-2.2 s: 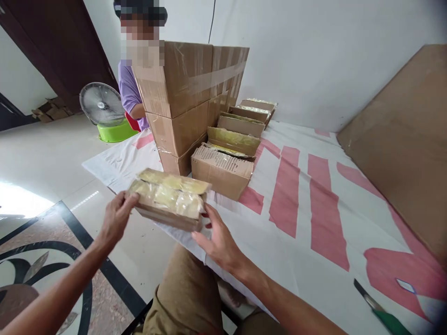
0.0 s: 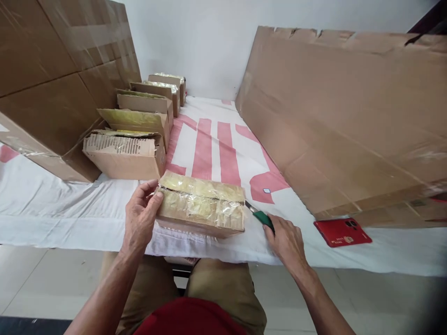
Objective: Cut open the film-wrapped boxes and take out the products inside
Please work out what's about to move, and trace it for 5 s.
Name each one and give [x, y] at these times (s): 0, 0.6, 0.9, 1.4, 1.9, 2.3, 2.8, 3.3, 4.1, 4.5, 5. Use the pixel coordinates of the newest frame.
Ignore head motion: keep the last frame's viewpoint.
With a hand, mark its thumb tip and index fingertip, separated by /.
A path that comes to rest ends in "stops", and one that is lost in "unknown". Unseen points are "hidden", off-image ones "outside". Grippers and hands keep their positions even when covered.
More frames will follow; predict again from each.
small cardboard box with yellowish tape: [201, 205] [202, 205] [193, 206] [196, 206] [199, 206] [199, 208] [200, 205] [198, 204] [202, 211] [197, 216] [197, 214]
green utility knife: [267, 221] [272, 210] [213, 198] [206, 194] [293, 204] [265, 204] [243, 201] [253, 214] [269, 236] stops
left hand: [161, 190]/[157, 183] [167, 187]/[173, 182] [166, 187]/[173, 182] [166, 191]/[173, 182] [165, 191]/[171, 183] [168, 192]/[171, 184] [168, 192]/[169, 184] [166, 193]/[168, 184] [160, 213]/[153, 212] [159, 227]/[153, 227] [151, 227]/[153, 227]
right hand: [266, 224]/[265, 216] [262, 213]/[252, 196] [212, 200]/[205, 194] [224, 197]/[221, 205] [292, 204]/[294, 214] [273, 207]/[265, 213] [263, 204]/[261, 213] unknown

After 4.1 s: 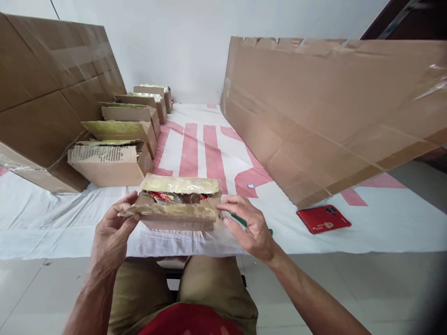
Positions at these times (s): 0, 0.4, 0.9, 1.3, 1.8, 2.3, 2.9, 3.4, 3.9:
small cardboard box with yellowish tape: [178, 205] [175, 210] [177, 210] [176, 201] [185, 205] [184, 205] [171, 207] [167, 202] [174, 189]
red and clear snack packet: [178, 197] [178, 197] [178, 197] [178, 197] [184, 201] [180, 199] [176, 189] [169, 192] [185, 159]
left hand: [140, 210]/[134, 210] [139, 223]/[135, 225] [132, 223]/[135, 224] [138, 193]/[149, 189] [167, 217]/[169, 225] [143, 219]/[146, 224] [134, 225]/[130, 199] [159, 211]/[154, 207] [165, 199]/[153, 198]
right hand: [226, 217]/[217, 211] [208, 204]/[203, 204] [197, 181]/[196, 179] [197, 176]/[194, 174] [201, 195]/[199, 195] [203, 189]/[196, 193] [203, 179]/[201, 178] [190, 182]/[187, 182] [215, 151]/[214, 150]

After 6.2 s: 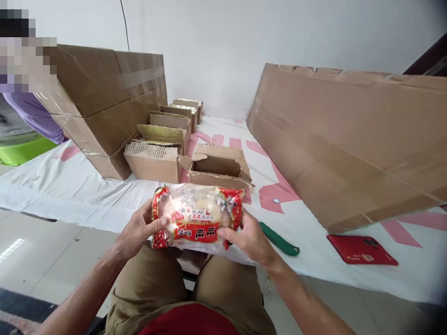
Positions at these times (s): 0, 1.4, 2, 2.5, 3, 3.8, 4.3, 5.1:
small cardboard box with yellowish tape: [218, 170] [218, 170] [221, 172] [224, 170] [211, 213] [163, 199] [134, 194] [134, 192]
red and clear snack packet: [197, 218] [149, 174] [176, 175] stops
left hand: [169, 216]/[170, 200] [148, 192]/[139, 177] [197, 189]/[186, 173] [206, 173]/[196, 167] unknown
right hand: [218, 227]/[220, 210] [166, 191]/[171, 181] [251, 210]/[249, 203] [243, 182]/[250, 169] [240, 247]/[255, 222] [199, 241]/[208, 212] [165, 237]/[171, 207] [164, 238]/[163, 212]

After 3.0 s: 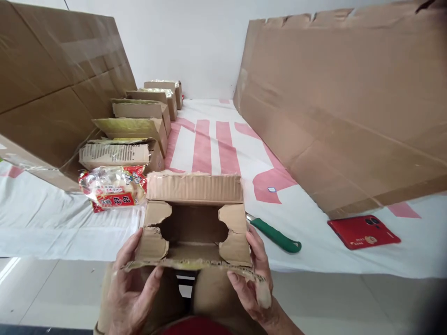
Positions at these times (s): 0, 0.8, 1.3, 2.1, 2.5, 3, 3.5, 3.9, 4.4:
small cardboard box with yellowish tape: [194, 228] [113, 234] [90, 218] [94, 212] [99, 209] [100, 202] [102, 202] [99, 204] [95, 207]
right hand: [234, 267]/[249, 233] [179, 273]/[187, 233] [146, 257]/[149, 221] [147, 256]/[140, 228] [149, 253]/[145, 222] [150, 243]/[143, 217] [150, 244]/[144, 216] [148, 245]/[141, 219] [148, 238]/[141, 229]

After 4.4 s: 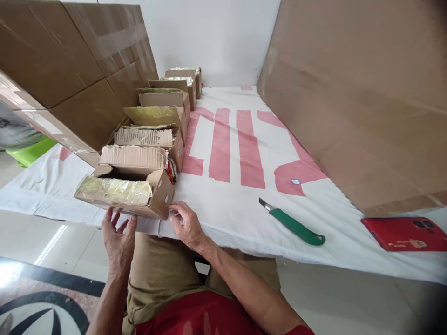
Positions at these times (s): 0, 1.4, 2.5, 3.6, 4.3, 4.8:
small cardboard box with yellowish tape: [129, 186] [129, 186] [139, 185] [135, 182] [138, 188] [138, 188]
small white sticker label: hidden hidden hidden [115, 186] [72, 229] [214, 258]
left hand: [137, 214]/[111, 206] [56, 184]/[44, 179] [96, 200]/[101, 198] [112, 192]/[119, 188] [94, 240]/[105, 241] [219, 253]/[214, 256]
right hand: [171, 220]/[165, 211] [173, 216]/[168, 203] [123, 182]/[111, 175] [101, 196]/[89, 188] [81, 227]/[78, 212] [214, 261]/[216, 261]

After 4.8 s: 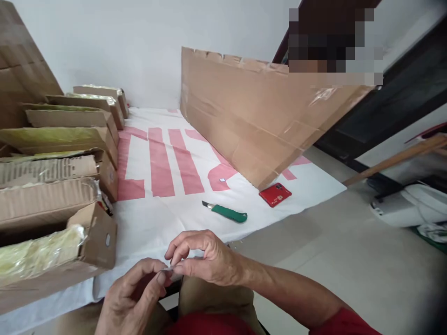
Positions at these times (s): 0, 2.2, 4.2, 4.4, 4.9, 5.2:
small cardboard box with yellowish tape: [52, 244] [52, 244] [29, 249] [29, 249] [26, 244] [38, 231]
small white sticker label: [168, 270] [223, 178] stops
left hand: [175, 264]/[173, 272] outside [74, 272]/[6, 290] [79, 271]/[15, 287] [86, 267]/[36, 272] unknown
right hand: [171, 276]/[174, 274] [142, 246]/[131, 230] [119, 261]/[106, 237] [119, 261]/[107, 237] [116, 262]/[106, 234] [108, 257]/[106, 228]

